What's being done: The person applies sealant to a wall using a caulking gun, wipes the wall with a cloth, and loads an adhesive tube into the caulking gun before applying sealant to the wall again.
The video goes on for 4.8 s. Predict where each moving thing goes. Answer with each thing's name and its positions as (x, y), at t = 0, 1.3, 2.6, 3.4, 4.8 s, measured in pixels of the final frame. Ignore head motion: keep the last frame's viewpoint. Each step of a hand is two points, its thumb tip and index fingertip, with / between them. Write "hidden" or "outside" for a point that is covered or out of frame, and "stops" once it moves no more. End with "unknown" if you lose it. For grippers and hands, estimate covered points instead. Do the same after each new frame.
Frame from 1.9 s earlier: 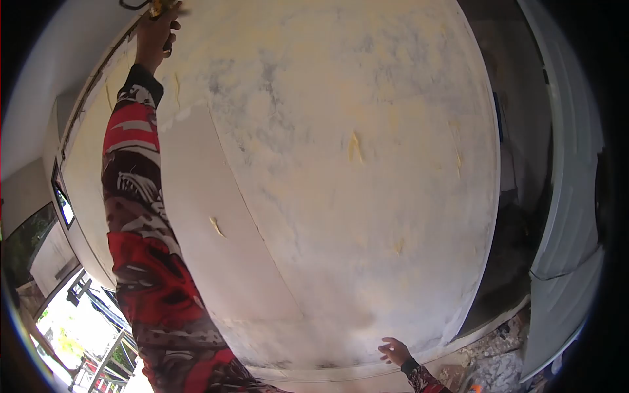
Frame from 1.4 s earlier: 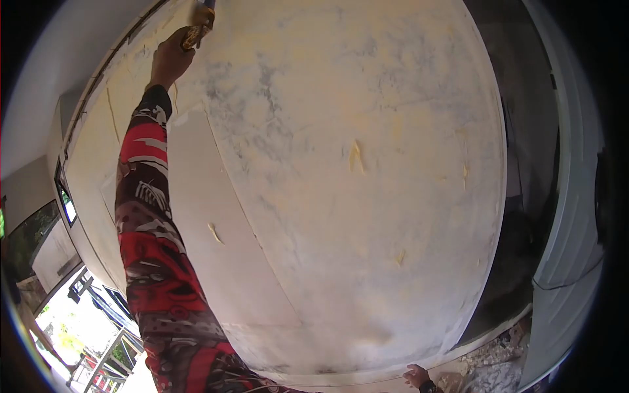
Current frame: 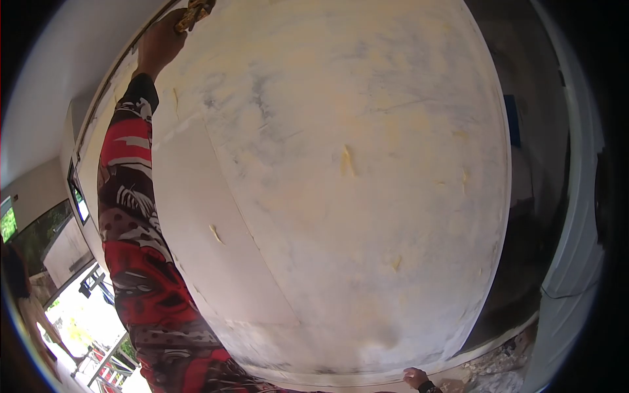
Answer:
caulking gun with blue tube: (197, 10) (193, 35) (310, 335) (324, 388) outside
left hand: (183, 28)/(186, 8) (160, 54)/(169, 48) (307, 378)/(291, 353) outside outside
right hand: (401, 378)/(402, 371) (408, 375)/(403, 369) (308, 342)/(311, 328) outside outside

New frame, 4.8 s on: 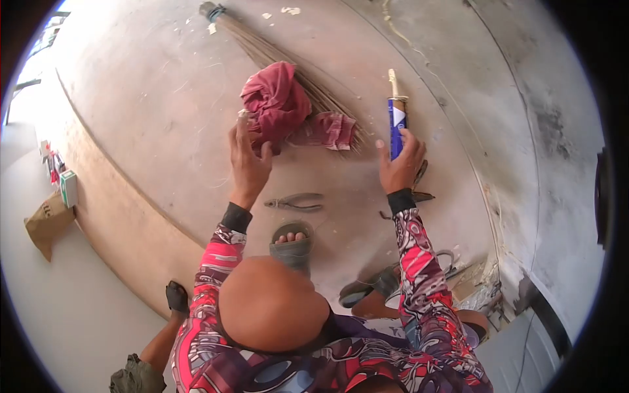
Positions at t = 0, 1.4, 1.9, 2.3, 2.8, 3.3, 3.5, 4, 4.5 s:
pinkish-red cloth: (280, 103) (280, 103) (277, 113) (279, 113) (281, 117) stops
left hand: (266, 145)/(243, 113) (294, 173)/(285, 128) (278, 177)/(269, 127) (296, 176)/(292, 145) (300, 184)/(298, 166) (289, 182)/(298, 172) (296, 197)/(310, 167) (322, 195)/(300, 144) (337, 215)/(312, 156)
right hand: (380, 141)/(400, 132) (288, 136)/(287, 142) (303, 135)/(291, 134) (295, 141)/(291, 144) (302, 151)/(297, 152) (302, 156)/(296, 160) (315, 148)/(304, 148) (302, 143)/(298, 141) (297, 164)/(298, 159)

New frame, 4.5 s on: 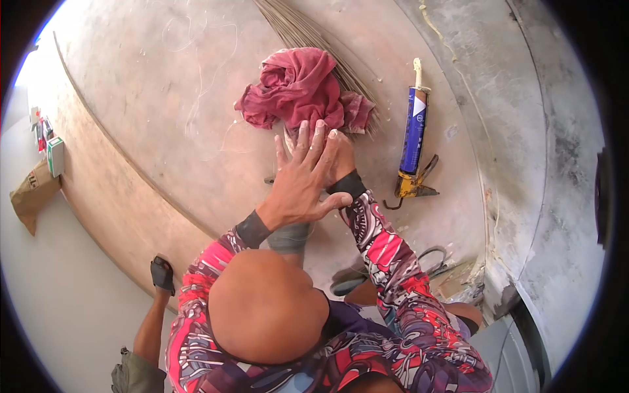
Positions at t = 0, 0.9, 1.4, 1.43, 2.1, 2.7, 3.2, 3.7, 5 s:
caulking gun with blue tube: (414, 139) (414, 139) (414, 139) (414, 139) (414, 139) (414, 132) (425, 166) (425, 172) (428, 173)
pinkish-red cloth: (297, 90) (298, 93) (301, 95) (301, 95) (311, 102) (311, 118) stops
left hand: (353, 200)/(332, 134) (320, 187)/(306, 126) (310, 163)/(321, 138) (310, 164)/(320, 141) (333, 125)/(351, 110) (303, 16)/(316, 10) (322, 17)/(320, 16) (349, 41)/(340, 40) (321, 14)/(309, 19)
right hand: (309, 140)/(311, 135) (329, 122)/(322, 119) (325, 138)/(322, 132) (323, 140)/(320, 134) (328, 159)/(331, 151) (405, 137)/(417, 130) (413, 170)/(428, 161) (415, 184)/(432, 174) (423, 190)/(430, 172)

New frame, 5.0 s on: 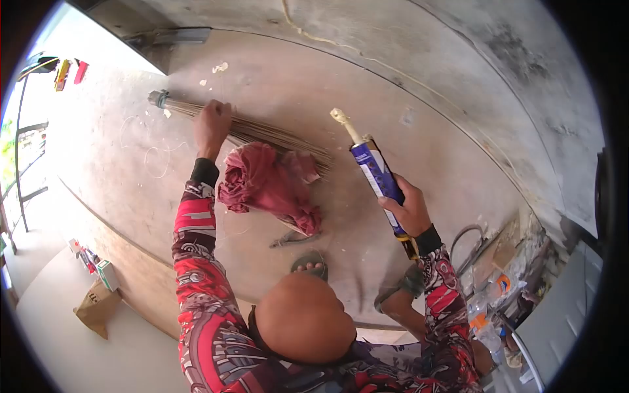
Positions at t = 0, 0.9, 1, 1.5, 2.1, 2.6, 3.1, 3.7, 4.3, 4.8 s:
caulking gun with blue tube: (381, 182) (412, 207) (410, 207) (400, 195) (388, 193) (402, 200) (424, 189) (477, 217) (546, 280) (574, 282)
thin stick: (239, 93) (239, 93) (239, 93) (239, 93) (290, 99) (353, 113) (381, 108) (428, 109) (556, 88) hidden
left hand: (229, 104)/(226, 112) (198, 48)/(197, 41) (198, 49)/(197, 45) (218, 70)/(211, 72) (289, 124)/(296, 121) (338, 120)/(343, 114) (364, 121)/(373, 117) (423, 115)/(435, 116) unknown
right hand: (383, 201)/(387, 178) (410, 223)/(418, 201) (408, 224)/(416, 201) (398, 215)/(408, 189) (391, 208)/(391, 187) (409, 221)/(400, 195) (418, 209)/(433, 178) (467, 242)/(493, 213) (533, 305)/(547, 261) (564, 297)/(573, 268)

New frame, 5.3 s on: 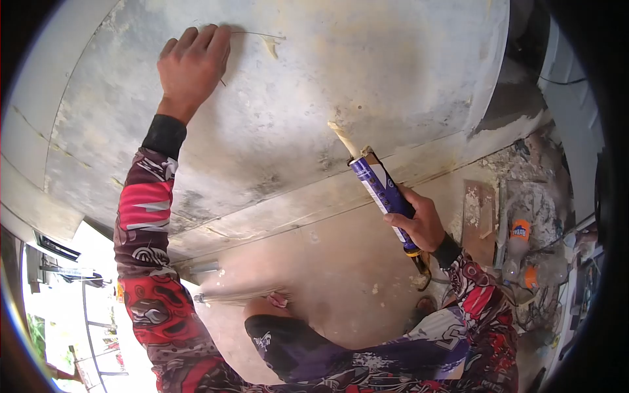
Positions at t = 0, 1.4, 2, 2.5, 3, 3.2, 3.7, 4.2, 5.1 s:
caulking gun with blue tube: (387, 198) (405, 201) (423, 206) (421, 199) (415, 201) (417, 201) (417, 201) (420, 200) (421, 206)
pinkish-red cloth: (277, 300) (277, 300) (277, 300) (277, 300) (277, 300) (277, 300) (277, 300) (277, 300) (264, 310)
thin stick: (249, 33) hidden (340, 229) (332, 217) hidden hidden hidden hidden hidden
left hand: (222, 36)/(223, 35) (290, 214)/(292, 212) (334, 234)/(333, 232) (326, 221)/(325, 220) (324, 221)/(322, 220) (324, 223)/(322, 222) (313, 218)/(311, 220) (304, 229)/(302, 231) (331, 286)/(333, 273)
right hand: (388, 217)/(387, 190) (400, 212)/(405, 189) (419, 220)/(427, 193) (419, 212)/(423, 186) (413, 214)/(415, 188) (414, 214)/(417, 188) (413, 210)/(418, 186) (416, 209)/(419, 187) (414, 214)/(418, 196)

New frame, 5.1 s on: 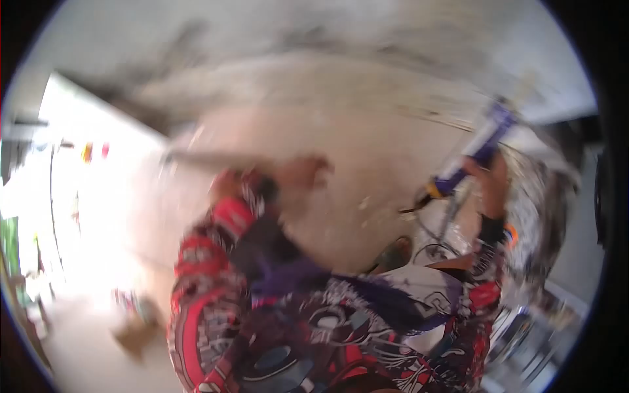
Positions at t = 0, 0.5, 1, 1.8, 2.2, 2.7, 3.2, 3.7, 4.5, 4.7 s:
caulking gun with blue tube: (474, 157) (463, 154) (465, 151) (505, 168) (506, 165) (519, 161) (523, 163) (525, 163) (528, 189) (522, 183)
pinkish-red cloth: (234, 188) (224, 193) (157, 190) hidden hidden (511, 40) hidden hidden hidden hidden
left hand: (322, 186)/(329, 171) (248, 202)/(219, 182) (151, 181)/(160, 156) unknown
right hand: (465, 160)/(474, 145) (459, 159)/(471, 139) (452, 165)/(467, 142) (493, 178)/(505, 159) (496, 172)/(507, 154) (509, 166)/(520, 156) (516, 165)/(525, 154) (515, 170)/(525, 157) (520, 191)/(532, 177) (513, 188)/(525, 173)

